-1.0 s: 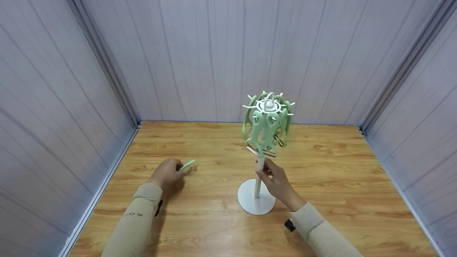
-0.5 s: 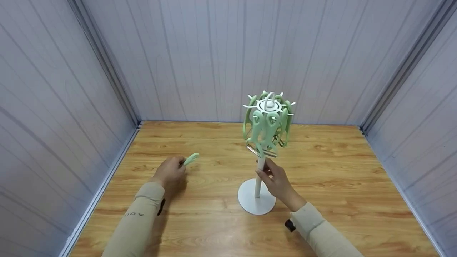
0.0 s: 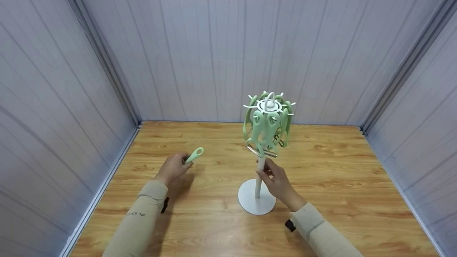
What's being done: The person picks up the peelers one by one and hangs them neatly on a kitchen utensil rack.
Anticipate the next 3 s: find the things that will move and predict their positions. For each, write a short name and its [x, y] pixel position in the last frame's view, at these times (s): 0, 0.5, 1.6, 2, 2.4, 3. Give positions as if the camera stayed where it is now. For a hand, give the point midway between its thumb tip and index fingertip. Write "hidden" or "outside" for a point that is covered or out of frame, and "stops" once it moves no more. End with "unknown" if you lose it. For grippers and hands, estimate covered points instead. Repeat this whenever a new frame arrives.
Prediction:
light green peeler: [191, 158] [196, 147] [209, 136] [213, 130] [219, 126] [230, 121]
left hand: [190, 160] [195, 149] [209, 137] [214, 130] [220, 126] [231, 121]

